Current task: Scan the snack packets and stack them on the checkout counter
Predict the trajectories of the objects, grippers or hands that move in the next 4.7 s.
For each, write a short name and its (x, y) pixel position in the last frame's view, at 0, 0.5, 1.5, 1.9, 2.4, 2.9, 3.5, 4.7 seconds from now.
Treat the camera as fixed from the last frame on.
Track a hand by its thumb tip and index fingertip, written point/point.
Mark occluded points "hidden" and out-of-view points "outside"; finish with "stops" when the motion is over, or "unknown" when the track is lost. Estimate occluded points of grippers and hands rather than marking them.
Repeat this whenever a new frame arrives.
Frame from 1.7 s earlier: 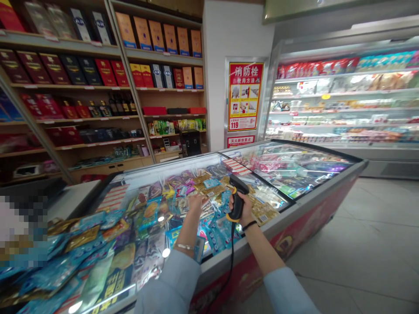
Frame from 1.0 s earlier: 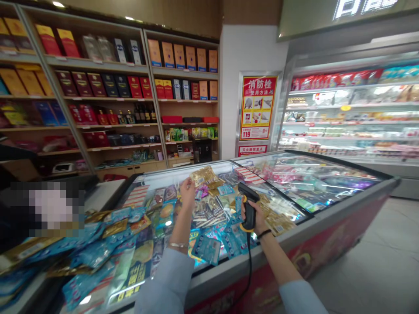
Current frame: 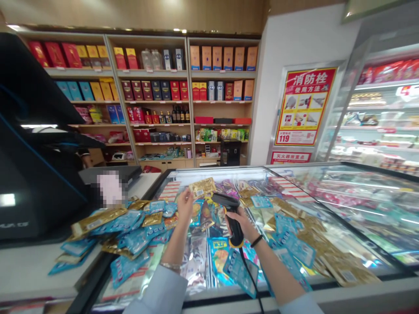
black and yellow barcode scanner: (232, 216) (231, 220) (233, 217) (233, 213) (192, 219) (168, 234) (168, 234) (222, 226)
gold snack packet: (203, 188) (203, 187) (203, 191) (197, 181) (110, 202) (92, 221) (97, 220) (98, 221)
left hand: (195, 191)/(193, 188) (194, 191)/(192, 189) (194, 193)/(193, 191) (189, 189)/(188, 188) (105, 208)/(100, 208) (84, 232)/(75, 225) (95, 224)/(75, 221) (160, 204)/(140, 191)
right hand: (227, 212)/(227, 213) (226, 214)/(227, 213) (227, 214)/(227, 214) (228, 213)/(226, 214) (188, 216)/(184, 217) (164, 228)/(163, 238) (165, 225)/(162, 236) (222, 219)/(216, 223)

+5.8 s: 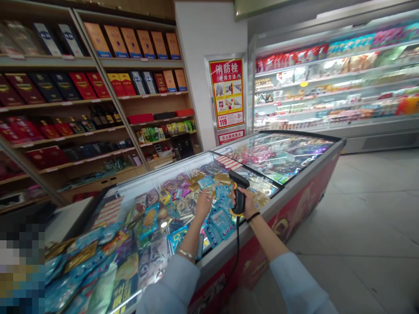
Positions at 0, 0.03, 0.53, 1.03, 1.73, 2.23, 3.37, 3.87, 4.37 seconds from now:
black and yellow barcode scanner: (239, 191) (239, 191) (237, 192) (237, 193) (236, 193) (206, 189) (181, 204) (180, 201) (121, 225)
blue snack packet: (211, 192) (211, 192) (213, 190) (213, 194) (197, 181) (154, 190) (140, 191) (144, 194) (28, 240)
left hand: (211, 197)/(210, 192) (212, 197)/(211, 193) (217, 199)/(216, 193) (214, 196)/(209, 191) (197, 188)/(198, 182) (153, 199)/(155, 193) (137, 203)/(141, 195) (141, 205)/(145, 196) (16, 260)/(33, 243)
right hand: (239, 187)/(234, 189) (238, 188)/(233, 189) (237, 189)/(234, 191) (237, 188)/(233, 191) (235, 189)/(231, 191) (204, 186)/(200, 187) (174, 201)/(175, 203) (174, 199)/(176, 202) (115, 221)/(115, 230)

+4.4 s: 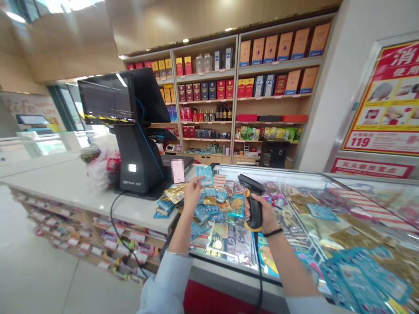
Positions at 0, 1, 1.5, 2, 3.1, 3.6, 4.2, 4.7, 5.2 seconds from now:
black and yellow barcode scanner: (253, 200) (213, 207) (212, 206) (262, 203) (414, 264) (416, 266) (406, 262) (353, 224) (284, 214)
blue snack packet: (204, 174) (176, 192) (175, 192) (183, 190) hidden hidden hidden hidden (178, 190)
gold snack packet: hidden hidden hidden hidden (347, 233) (350, 231) (321, 203) (273, 187) (251, 189)
left hand: (200, 181)/(204, 177) (181, 189)/(178, 186) (187, 191)/(184, 185) (218, 185)/(211, 169) (344, 237)/(329, 228) (344, 234)/(339, 224) (312, 206)/(311, 199) (268, 188)/(264, 182) (243, 186)/(241, 181)
right hand: (251, 194)/(247, 200) (212, 200)/(209, 208) (211, 199)/(208, 204) (261, 196)/(255, 201) (418, 260)/(399, 255) outside/(397, 254) (411, 256)/(390, 251) (354, 217)/(338, 214) (283, 207)/(278, 212)

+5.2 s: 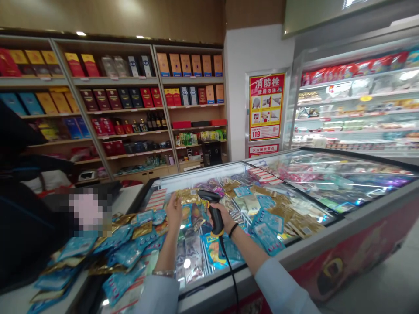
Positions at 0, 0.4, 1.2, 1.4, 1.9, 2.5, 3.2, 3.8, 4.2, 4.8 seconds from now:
black and yellow barcode scanner: (213, 209) (215, 211) (215, 212) (216, 211) (215, 212) (215, 211) (217, 211) (218, 209) (190, 219) (143, 236)
gold snack packet: (188, 196) (186, 198) (184, 198) (183, 197) (183, 197) (183, 197) (177, 195) (182, 202) (115, 215) (91, 232)
left hand: (180, 197)/(177, 192) (176, 199)/(174, 193) (175, 200)/(173, 194) (174, 200)/(173, 194) (174, 199)/(172, 194) (173, 199)/(172, 193) (167, 198)/(164, 190) (174, 203)/(173, 194) (109, 219)/(110, 212) (75, 236)/(76, 236)

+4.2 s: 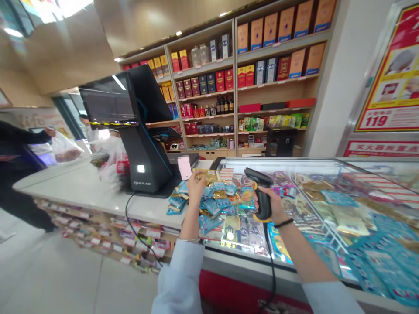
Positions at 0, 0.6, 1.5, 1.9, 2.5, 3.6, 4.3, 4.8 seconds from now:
black and yellow barcode scanner: (269, 201) (225, 198) (229, 198) (285, 200) (400, 220) (394, 221) (397, 222) (397, 222)
gold snack packet: (206, 176) (191, 183) hidden hidden hidden hidden hidden hidden
left hand: (204, 177)/(203, 173) (185, 181)/(184, 181) unknown

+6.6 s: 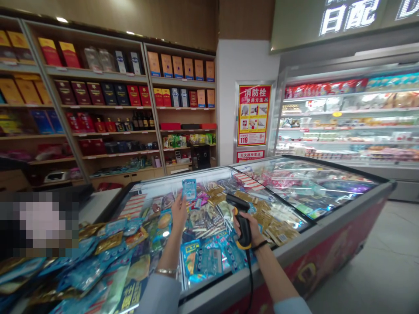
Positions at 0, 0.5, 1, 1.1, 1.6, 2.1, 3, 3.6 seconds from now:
black and yellow barcode scanner: (242, 219) (240, 221) (239, 217) (238, 211) (231, 211) (236, 209) (143, 232) (105, 246)
blue snack packet: (189, 189) (190, 187) (187, 186) (185, 185) (181, 185) (184, 187) (20, 243) outside
left hand: (187, 196)/(186, 191) (188, 195)/(188, 191) (184, 194)/(184, 189) (182, 194)/(182, 190) (179, 194)/(177, 190) (181, 195)/(181, 190) (30, 248)/(42, 238) outside
right hand: (240, 212)/(234, 214) (237, 214)/(233, 216) (235, 211)/(232, 212) (233, 206)/(231, 207) (226, 208)/(225, 209) (232, 205)/(228, 205) (140, 224)/(137, 231) (102, 240)/(100, 246)

